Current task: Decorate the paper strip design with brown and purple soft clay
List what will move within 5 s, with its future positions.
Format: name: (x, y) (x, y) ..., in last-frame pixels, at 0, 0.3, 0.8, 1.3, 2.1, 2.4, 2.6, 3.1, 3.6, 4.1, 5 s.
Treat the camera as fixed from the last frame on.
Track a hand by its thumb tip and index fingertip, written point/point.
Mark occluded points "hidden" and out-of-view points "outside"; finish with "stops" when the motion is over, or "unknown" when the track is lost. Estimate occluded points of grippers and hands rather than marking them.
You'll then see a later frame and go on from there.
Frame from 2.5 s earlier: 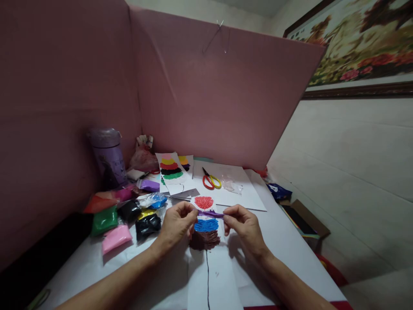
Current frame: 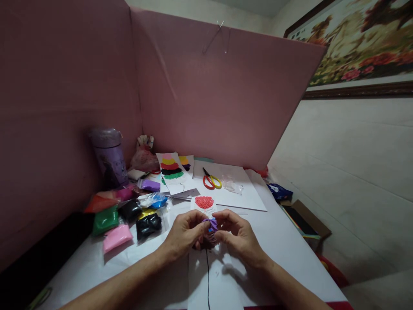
purple soft clay piece: (212, 224) (213, 223) (211, 211) (212, 216) (211, 226) (212, 227) (211, 227) (212, 212) (211, 223) (211, 225) (210, 208)
left hand: (214, 221)/(209, 226) (214, 219)/(208, 226) (203, 206)/(198, 213) (211, 219)/(209, 219) (215, 229)/(213, 234) (215, 230)/(213, 231) (215, 227)/(209, 231) (205, 211)/(202, 214) (215, 223)/(214, 225) (216, 229)/(213, 228) (198, 203)/(195, 206)
right hand: (214, 232)/(213, 220) (214, 227)/(215, 225) (224, 212)/(228, 214) (219, 217)/(220, 218) (212, 229)/(213, 226) (213, 229)/(212, 230) (213, 228)/(215, 230) (222, 211)/(224, 216) (215, 223)/(211, 218) (215, 224)/(216, 227) (227, 207)/(230, 212)

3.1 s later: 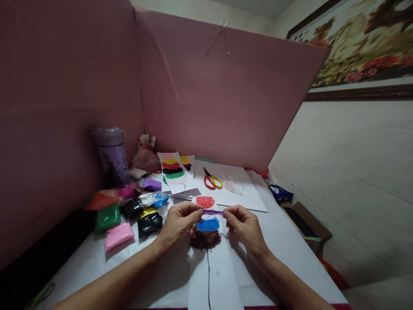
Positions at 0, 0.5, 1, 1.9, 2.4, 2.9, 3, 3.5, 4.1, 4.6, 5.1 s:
purple soft clay piece: (213, 212) (212, 222) (212, 225) (212, 208) (213, 218) (213, 222) (213, 222) (211, 216) (212, 211) (211, 222) (213, 222)
left hand: (206, 210)/(204, 213) (217, 223)/(215, 224) (218, 228)/(215, 228) (200, 202)/(197, 205) (213, 215)/(210, 210) (215, 222)/(211, 219) (216, 224)/(212, 220) (206, 214)/(200, 217) (204, 207)/(201, 206) (213, 219)/(210, 215) (214, 218)/(210, 220)
right hand: (223, 211)/(225, 216) (216, 222)/(212, 218) (216, 224)/(217, 226) (229, 207)/(232, 212) (217, 226)/(216, 218) (215, 226)/(213, 225) (216, 224)/(215, 223) (222, 217)/(226, 219) (224, 213)/(225, 210) (215, 229)/(213, 222) (218, 223)/(219, 224)

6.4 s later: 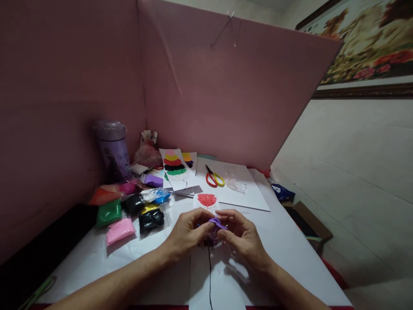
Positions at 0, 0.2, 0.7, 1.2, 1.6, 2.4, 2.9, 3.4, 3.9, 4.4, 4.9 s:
left hand: (218, 222)/(217, 222) (216, 218)/(215, 219) (212, 215)/(210, 217) (216, 228)/(215, 229) (216, 219)/(212, 222) (219, 223)/(215, 225) (218, 220)/(214, 222) (220, 226)/(213, 220) (220, 223)/(216, 224) stops
right hand: (218, 231)/(217, 215) (214, 237)/(213, 214) (218, 225)/(220, 220) (224, 223)/(223, 221) (226, 234)/(214, 230) (221, 230)/(214, 228) (223, 224)/(220, 217) (218, 226)/(214, 222) (220, 228)/(217, 225) (219, 231)/(214, 224) (218, 231)/(215, 229)

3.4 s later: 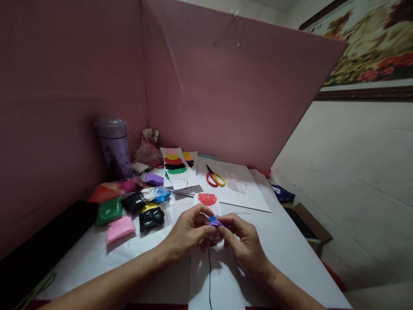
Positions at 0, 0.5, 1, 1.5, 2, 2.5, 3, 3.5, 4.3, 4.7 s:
purple soft clay piece: (216, 223) (217, 224) (216, 226) (214, 225) (217, 207) (218, 210) (215, 218) (215, 223) (215, 206) (217, 215)
left hand: (221, 225)/(214, 220) (221, 223)/(217, 224) (221, 222)/(217, 225) (221, 225)/(216, 227) (206, 203)/(201, 203) (211, 210)/(209, 207) (218, 220)/(215, 215) (219, 225)/(217, 226) (204, 201)/(199, 207) (218, 218)/(213, 205)
right hand: (219, 226)/(215, 222) (221, 228)/(218, 225) (219, 231)/(215, 224) (218, 231)/(216, 229) (236, 207)/(237, 210) (231, 209)/(232, 209) (222, 221)/(223, 222) (220, 224)/(220, 226) (235, 208)/(237, 209) (229, 212)/(230, 213)

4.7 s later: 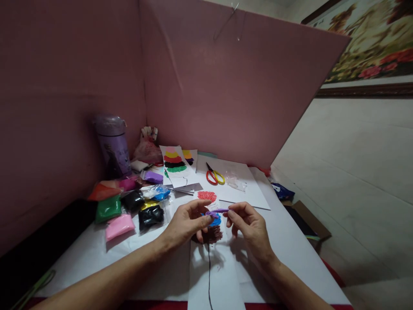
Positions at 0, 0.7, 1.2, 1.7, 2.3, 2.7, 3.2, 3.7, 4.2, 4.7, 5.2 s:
purple soft clay piece: (217, 213) (214, 219) (213, 204) (214, 215) (214, 221) (213, 223) (214, 221) (215, 222) (215, 211) (217, 201) (215, 215)
left hand: (217, 216)/(213, 203) (218, 220)/(212, 217) (206, 202)/(200, 204) (215, 214)/(212, 207) (218, 222)/(216, 219) (220, 227)/(215, 224) (221, 226)/(217, 223) (219, 226)/(216, 224) (209, 208)/(203, 210) (204, 199)/(200, 194) (218, 214)/(214, 216)
right hand: (228, 210)/(230, 211) (221, 219)/(222, 220) (231, 206)/(233, 205) (219, 222)/(218, 212) (215, 228)/(215, 217) (216, 226)/(217, 225) (217, 222)/(217, 221) (217, 224)/(217, 224) (226, 213)/(231, 216) (236, 202)/(237, 203) (217, 224)/(218, 215)

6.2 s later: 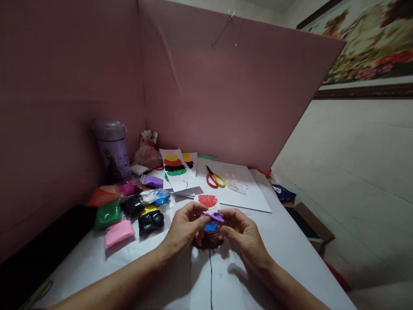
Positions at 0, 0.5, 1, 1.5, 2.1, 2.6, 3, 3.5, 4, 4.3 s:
left hand: (214, 214)/(209, 212) (220, 222)/(214, 223) (218, 221)/(215, 221) (202, 205)/(196, 205) (217, 217)/(213, 213) (219, 221)/(214, 221) (211, 218)/(205, 219) (206, 208)/(204, 208) (215, 219)/(214, 216) (219, 221)/(213, 220)
right hand: (219, 226)/(220, 214) (216, 229)/(214, 224) (218, 227)/(215, 224) (231, 211)/(234, 212) (219, 228)/(218, 215) (219, 225)/(216, 222) (222, 220)/(224, 223) (231, 209)/(230, 209) (220, 230)/(216, 220) (218, 224)/(216, 224)

